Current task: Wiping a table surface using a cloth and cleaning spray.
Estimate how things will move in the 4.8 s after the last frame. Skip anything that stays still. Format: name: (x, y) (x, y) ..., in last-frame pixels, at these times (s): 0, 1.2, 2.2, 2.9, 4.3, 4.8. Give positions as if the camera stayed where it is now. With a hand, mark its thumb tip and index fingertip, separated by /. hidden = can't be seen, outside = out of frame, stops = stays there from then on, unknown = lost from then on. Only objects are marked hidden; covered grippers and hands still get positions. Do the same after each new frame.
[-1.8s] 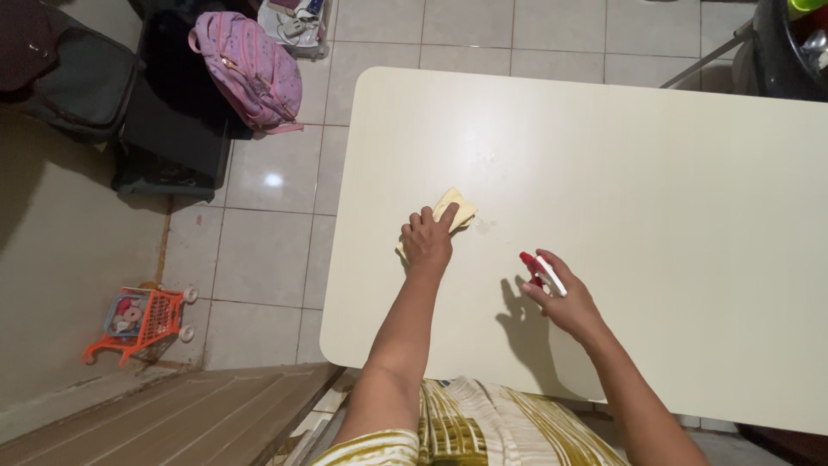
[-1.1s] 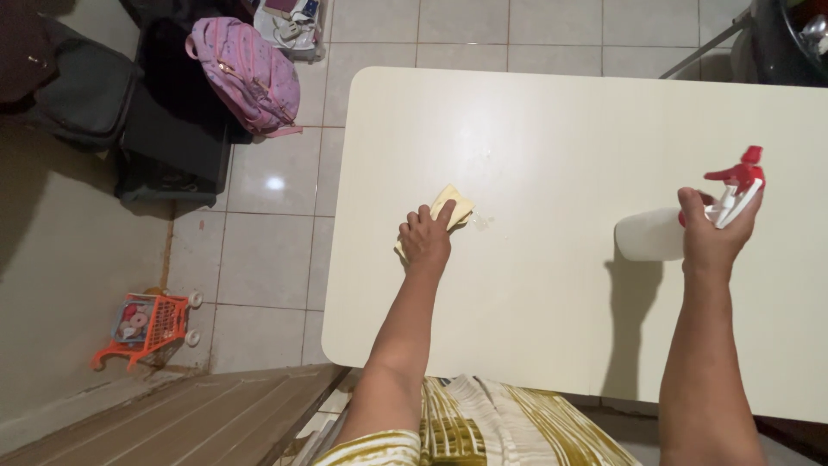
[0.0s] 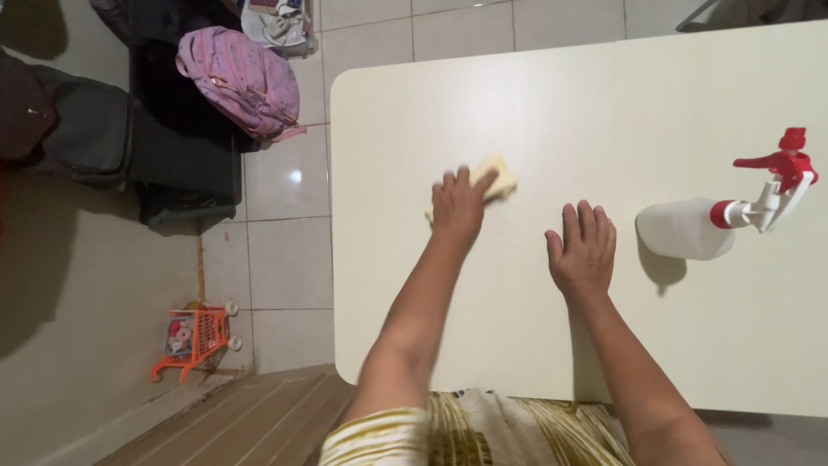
pale yellow cloth: (475, 190) (512, 209) (505, 241) (488, 107) (488, 245) (489, 229)
left hand: (472, 195)/(494, 174) (484, 228)/(459, 201) (457, 266)/(435, 239) (450, 269)/(427, 244) (438, 283)/(418, 265) (439, 283)/(416, 266)
right hand: (550, 232)/(569, 207) (564, 219)/(577, 200) (514, 267)/(509, 236) (496, 133)/(498, 101) (505, 260)/(495, 239) (504, 253)/(500, 228)

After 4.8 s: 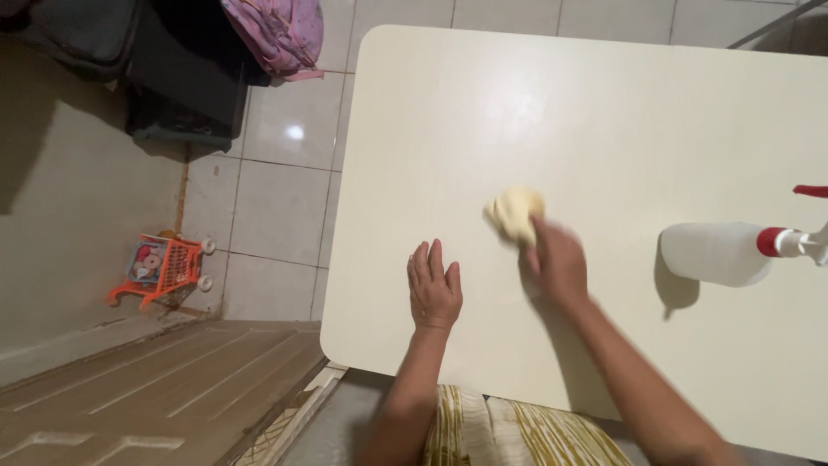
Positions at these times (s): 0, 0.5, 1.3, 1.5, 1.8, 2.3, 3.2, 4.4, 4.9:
pale yellow cloth: (521, 219) (554, 156) (528, 240) (548, 119) (539, 188) (520, 206) (513, 299) (518, 175) (532, 220)
left hand: (455, 265)/(434, 243) (457, 268)/(436, 246) (458, 268)/(438, 246) (456, 270)/(436, 248) (457, 268)/(436, 247) (458, 268)/(437, 245) (542, 334)/(547, 295) (513, 197)/(516, 168) (517, 228)/(529, 204)
right hand: (531, 246)/(533, 219) (562, 179)/(569, 151) (539, 261)/(542, 240) (555, 141)/(563, 107) (545, 221)/(550, 188) (530, 229)/(530, 203) (565, 247)/(576, 222) (577, 234)/(593, 211) (579, 233)/(594, 209)

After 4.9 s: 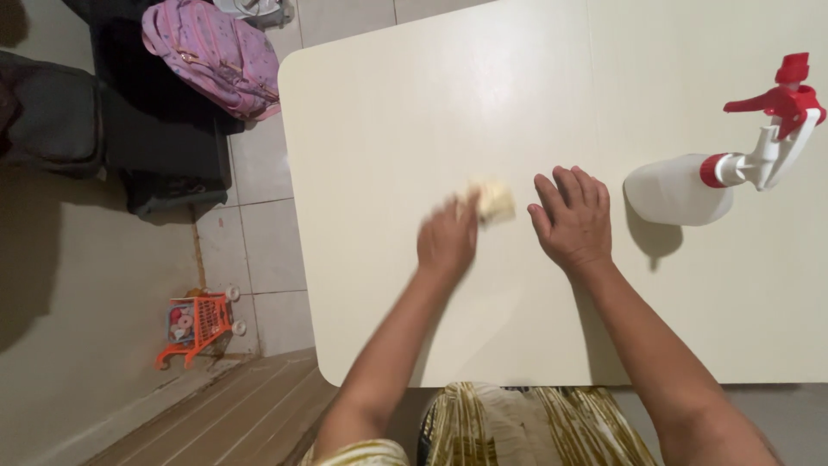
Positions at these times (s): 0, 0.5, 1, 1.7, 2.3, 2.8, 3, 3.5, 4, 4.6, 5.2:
pale yellow cloth: (484, 206) (500, 241) (484, 136) (473, 285) (479, 258) (497, 131) (506, 121) (511, 283) (510, 184) (473, 188) (492, 345)
left hand: (472, 217)/(476, 191) (492, 266)/(499, 234) (473, 155)/(475, 121) (462, 293)/(476, 273) (471, 277)/(471, 253) (485, 150)/(486, 117) (491, 145)/(503, 113) (490, 291)/(516, 278) (492, 204)/(508, 177) (460, 200)/(472, 174) (473, 353)/(498, 342)
right hand: (532, 207)/(539, 179) (545, 201)/(548, 178) (545, 202)/(546, 180) (544, 202)/(543, 180) (542, 201)/(542, 179) (549, 201)/(549, 179) stops

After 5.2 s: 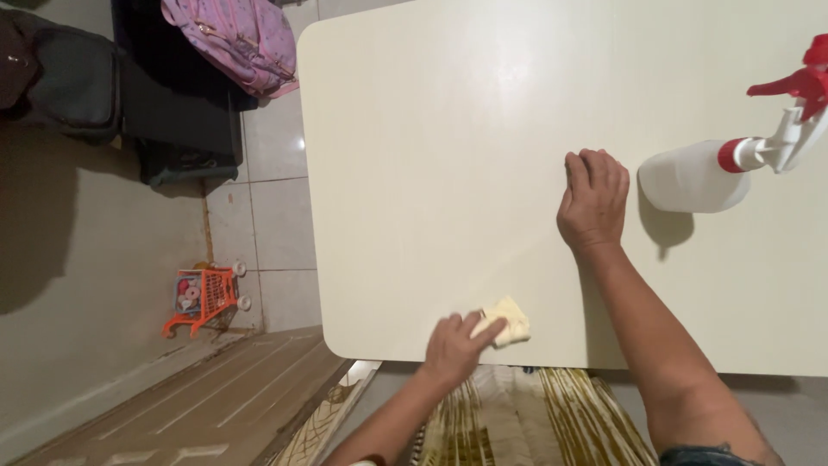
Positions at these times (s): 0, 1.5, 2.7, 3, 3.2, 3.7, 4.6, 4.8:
pale yellow cloth: (499, 325) (478, 127) (533, 297) (524, 157) (528, 97) (528, 229) (547, 72) (546, 225)
left hand: (479, 331)/(506, 321) (463, 148)/(469, 119) (510, 300)/(540, 285) (504, 171)/(523, 144) (515, 123)/(518, 88) (508, 213)/(486, 185) (483, 191)/(469, 163) (483, 191)/(469, 164)
right hand: (572, 179)/(570, 158) (571, 181)/(570, 159) (579, 177)/(578, 157) (579, 174)/(578, 157) (580, 174)/(578, 158) (577, 182)/(583, 165) (561, 99)/(553, 58) (566, 254)/(554, 219)

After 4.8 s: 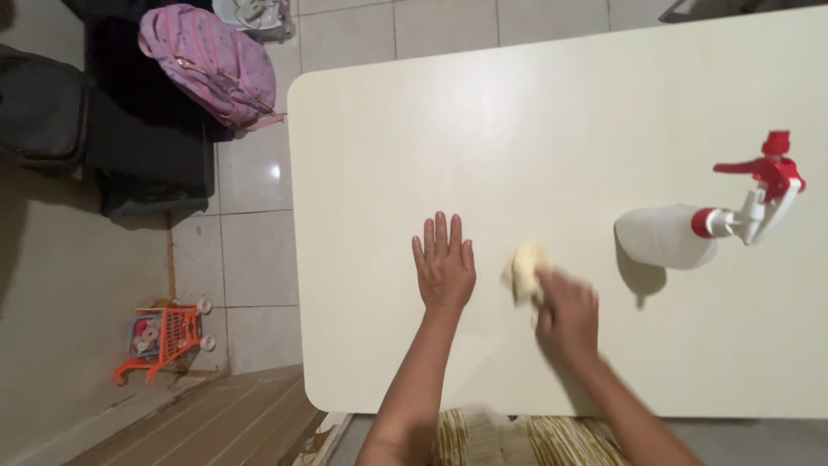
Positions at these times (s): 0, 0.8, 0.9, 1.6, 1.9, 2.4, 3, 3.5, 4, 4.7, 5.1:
pale yellow cloth: (529, 277) (517, 225) (515, 298) (565, 345) (612, 314) (516, 218) (514, 292) (489, 376) (495, 245) (494, 268) (496, 203)
left hand: (469, 243)/(455, 216) (461, 307)/(438, 280) (459, 310)/(436, 283) (459, 319)/(435, 292) (459, 320)/(436, 293) (457, 323)/(434, 296) (452, 322)/(435, 296) stops
right hand: (548, 307)/(537, 274) (532, 252)/(526, 218) (534, 323)/(524, 294) (578, 354)/(575, 342) (621, 343)/(634, 318) (527, 237)/(529, 206) (535, 301)/(524, 278) (515, 396)/(493, 374) (511, 252)/(500, 222) (479, 293)/(474, 266) (487, 225)/(477, 204)

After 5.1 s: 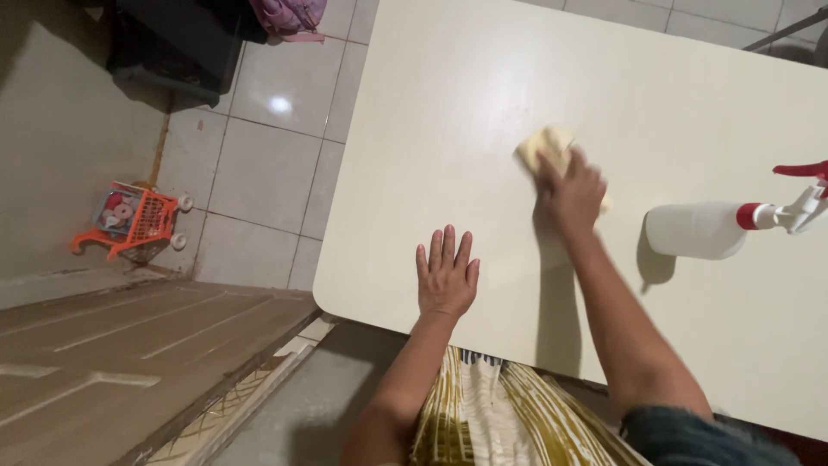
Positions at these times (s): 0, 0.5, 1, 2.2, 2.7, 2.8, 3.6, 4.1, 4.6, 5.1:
pale yellow cloth: (556, 160) (541, 274) (539, 238) (520, 313) (540, 189) (527, 240) (548, 216) (558, 108) (533, 118) (420, 108)
left hand: (476, 263)/(467, 234) (478, 263)/(468, 234) (475, 262)/(465, 234) (476, 259)/(466, 231) (475, 261)/(466, 233) (475, 259)/(465, 231) (477, 256)/(468, 228) (493, 222)/(481, 195) (498, 209)/(470, 177) (477, 208)/(443, 181)
right hand: (540, 179)/(540, 155) (535, 293)/(524, 276) (527, 258)/(522, 238) (511, 330)/(504, 315) (527, 204)/(528, 182) (512, 259)/(509, 237) (528, 235)/(534, 212) (543, 126)/(540, 105) (523, 139)/(523, 120) (426, 129)/(404, 111)

